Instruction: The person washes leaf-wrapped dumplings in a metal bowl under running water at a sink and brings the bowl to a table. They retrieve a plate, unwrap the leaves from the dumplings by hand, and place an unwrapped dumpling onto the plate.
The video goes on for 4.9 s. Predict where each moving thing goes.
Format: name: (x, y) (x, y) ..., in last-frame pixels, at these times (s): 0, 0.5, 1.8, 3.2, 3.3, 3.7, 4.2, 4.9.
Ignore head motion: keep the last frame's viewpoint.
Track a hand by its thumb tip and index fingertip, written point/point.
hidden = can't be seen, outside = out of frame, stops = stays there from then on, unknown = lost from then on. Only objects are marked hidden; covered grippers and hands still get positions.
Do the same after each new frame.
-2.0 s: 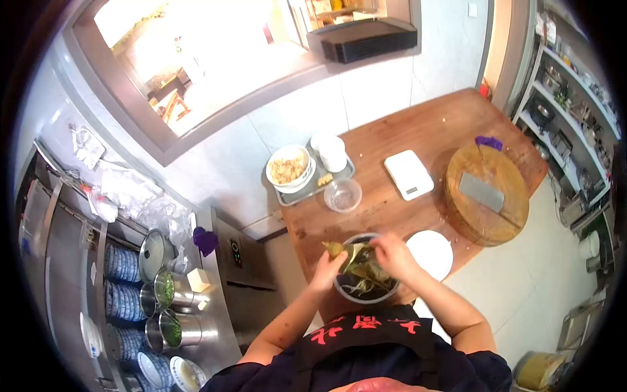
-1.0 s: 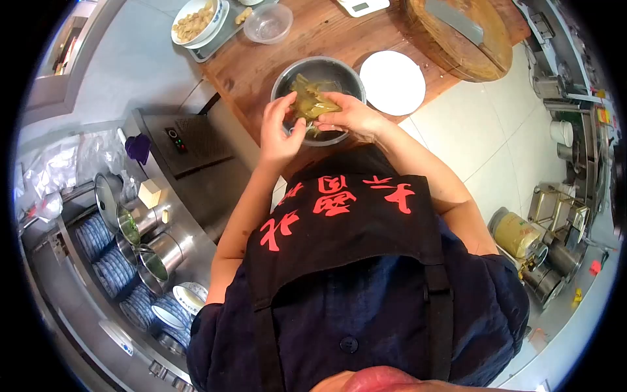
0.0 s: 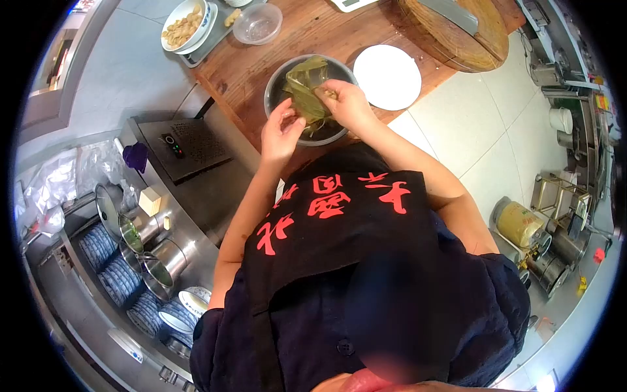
pale yellow triangular rice dumpling: (308, 100) (306, 96) (306, 98) (344, 88) (343, 86) (344, 82) stops
green bamboo leaf wrapper: (307, 90) (283, 91) (274, 94) (254, 88) (252, 89) (258, 90) (263, 93) (264, 94)
left hand: (300, 120)/(290, 101) (266, 98)/(277, 89) (272, 96)/(280, 89) (221, 96)/(238, 80) (221, 98)/(237, 83) (225, 99)/(242, 84) (232, 100)/(247, 86) (234, 98)/(250, 87)
right hand: (318, 95)/(320, 90) (338, 73)/(334, 69) (304, 88)/(304, 88) (355, 70)/(328, 74) (352, 72)/(329, 73) (349, 75)/(336, 72) (355, 70)/(339, 69) (366, 63)/(340, 65)

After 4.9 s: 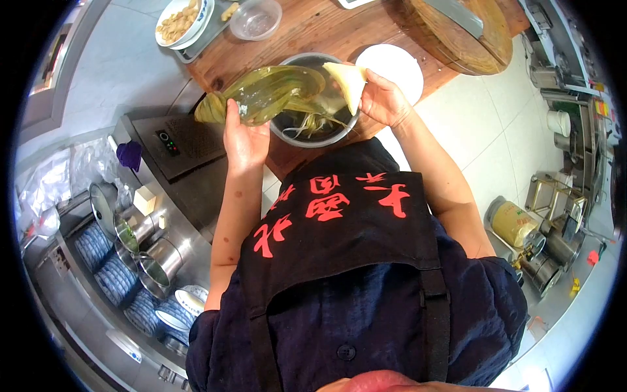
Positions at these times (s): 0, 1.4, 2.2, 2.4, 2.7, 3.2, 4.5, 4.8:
pale yellow triangular rice dumpling: (349, 82) (410, 76) (549, 123) (583, 113) hidden hidden (589, 71) (583, 72)
green bamboo leaf wrapper: (262, 94) (315, 93) stops
round white plate: (389, 75) (389, 75) (476, 70) (518, 58) (545, 58) (563, 55) (584, 72) (583, 73)
left hand: (230, 100)/(247, 87) (390, 123)/(391, 124) (475, 96)/(466, 76) (517, 67)/(512, 54) (542, 55)/(538, 47) (561, 54)/(557, 46) (580, 68)/(576, 62) (581, 69)/(578, 64)
right hand: (370, 65)/(342, 66) (426, 72)/(414, 62) (555, 129)/(549, 115) (588, 121)/(581, 104) unknown

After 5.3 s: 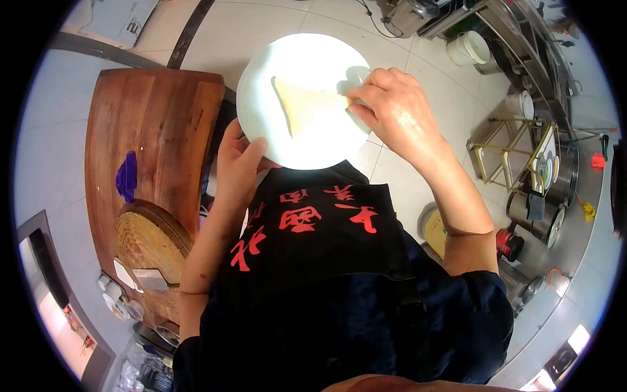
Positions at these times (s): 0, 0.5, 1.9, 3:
pale yellow triangular rice dumpling: (306, 105) (303, 101) (233, 161) (201, 353)
round white plate: (306, 101) (305, 98) (240, 153) (201, 343)
left hand: (262, 138)/(260, 116) (262, 137)/(260, 114) (228, 195)/(219, 171) (214, 349)/(211, 344)
right hand: (361, 108)/(358, 95) (371, 125)/(373, 120) (251, 164)/(236, 156) (195, 361)/(193, 363)

